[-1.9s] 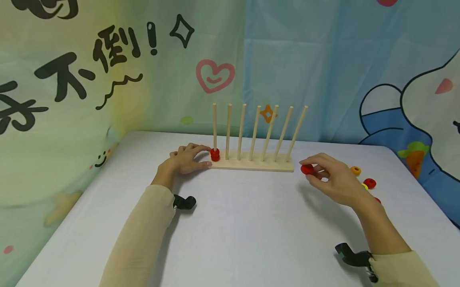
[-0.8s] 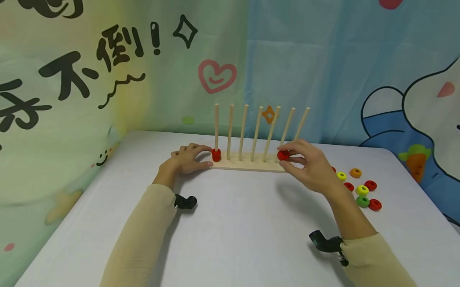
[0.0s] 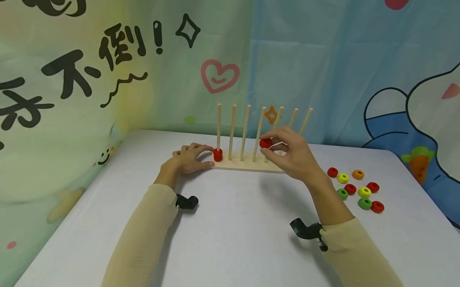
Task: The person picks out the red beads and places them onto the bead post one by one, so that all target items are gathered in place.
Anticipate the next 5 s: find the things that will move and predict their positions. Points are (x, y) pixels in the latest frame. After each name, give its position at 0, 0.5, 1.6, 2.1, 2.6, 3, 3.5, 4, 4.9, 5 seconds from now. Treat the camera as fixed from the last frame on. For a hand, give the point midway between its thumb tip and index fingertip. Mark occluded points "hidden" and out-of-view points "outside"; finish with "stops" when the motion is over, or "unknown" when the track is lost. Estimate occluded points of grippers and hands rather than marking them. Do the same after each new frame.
red wooden bead: (265, 143) (251, 138) (226, 116) (223, 107) (220, 102) (219, 107) (218, 147) stops
right hand: (266, 147) (253, 141) (230, 118) (226, 109) (223, 105) (222, 105) (230, 112) (244, 123) (279, 145) (281, 146)

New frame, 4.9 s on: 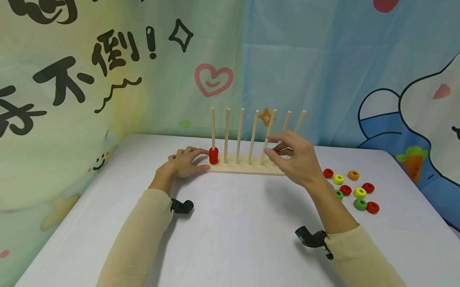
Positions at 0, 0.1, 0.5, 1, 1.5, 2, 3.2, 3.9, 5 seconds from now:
red wooden bead: (313, 181) (313, 181) (313, 181) (313, 181) (313, 181) (313, 181) (313, 181) (315, 182) (310, 171)
right hand: (272, 147) (274, 148) (285, 152) (298, 156) (306, 160) (311, 167) (311, 177) (314, 181) (311, 171)

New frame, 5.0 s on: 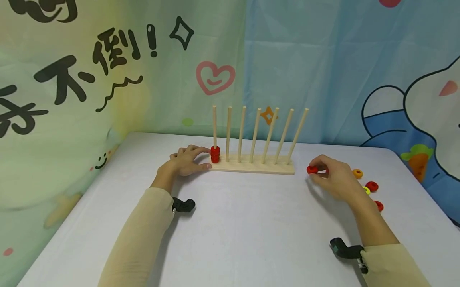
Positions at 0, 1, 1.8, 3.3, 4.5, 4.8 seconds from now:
red wooden bead: (313, 170) (300, 160) (282, 150) (244, 133) (218, 112) (216, 110)
right hand: (313, 170) (300, 160) (283, 152) (246, 135) (220, 113) (217, 111)

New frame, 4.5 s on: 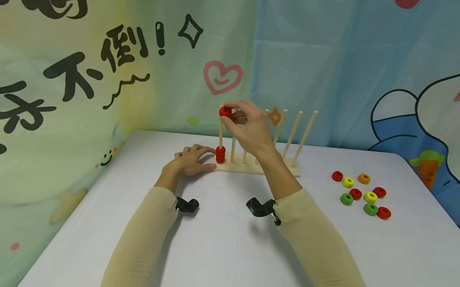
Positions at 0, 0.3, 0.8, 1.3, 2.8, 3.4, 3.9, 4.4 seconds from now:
red wooden bead: (225, 112) (223, 110) (223, 105) (220, 144) stops
right hand: (228, 114) (225, 111) (226, 107) (226, 107) (278, 128) (300, 142) (319, 153) (335, 159)

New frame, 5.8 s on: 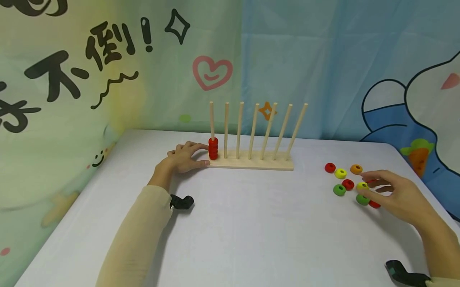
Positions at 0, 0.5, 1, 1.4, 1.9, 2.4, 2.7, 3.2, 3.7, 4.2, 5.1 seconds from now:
red wooden bead: (374, 203) (374, 203) (374, 203) (377, 201) (379, 191) (362, 180) (349, 170) (324, 165) (304, 158) (283, 154) (258, 139)
right hand: (361, 183) (372, 191) (375, 201) (374, 200) (373, 192) (357, 180) (344, 173) (324, 168) (305, 161) (285, 156) (262, 142)

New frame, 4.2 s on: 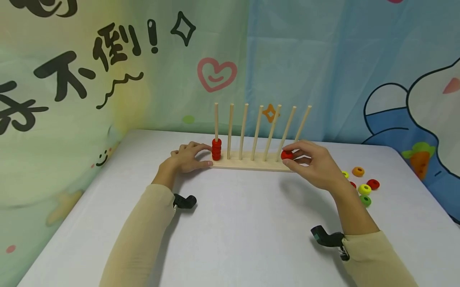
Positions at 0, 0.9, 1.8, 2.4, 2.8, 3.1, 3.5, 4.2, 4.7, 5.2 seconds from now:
red wooden bead: (287, 155) (263, 140) (234, 125) (219, 111) (217, 106) (216, 103) (216, 103) (217, 137) stops
right hand: (288, 157) (266, 143) (239, 127) (225, 114) (222, 109) (221, 106) (221, 106) (220, 112) (224, 121) (232, 130)

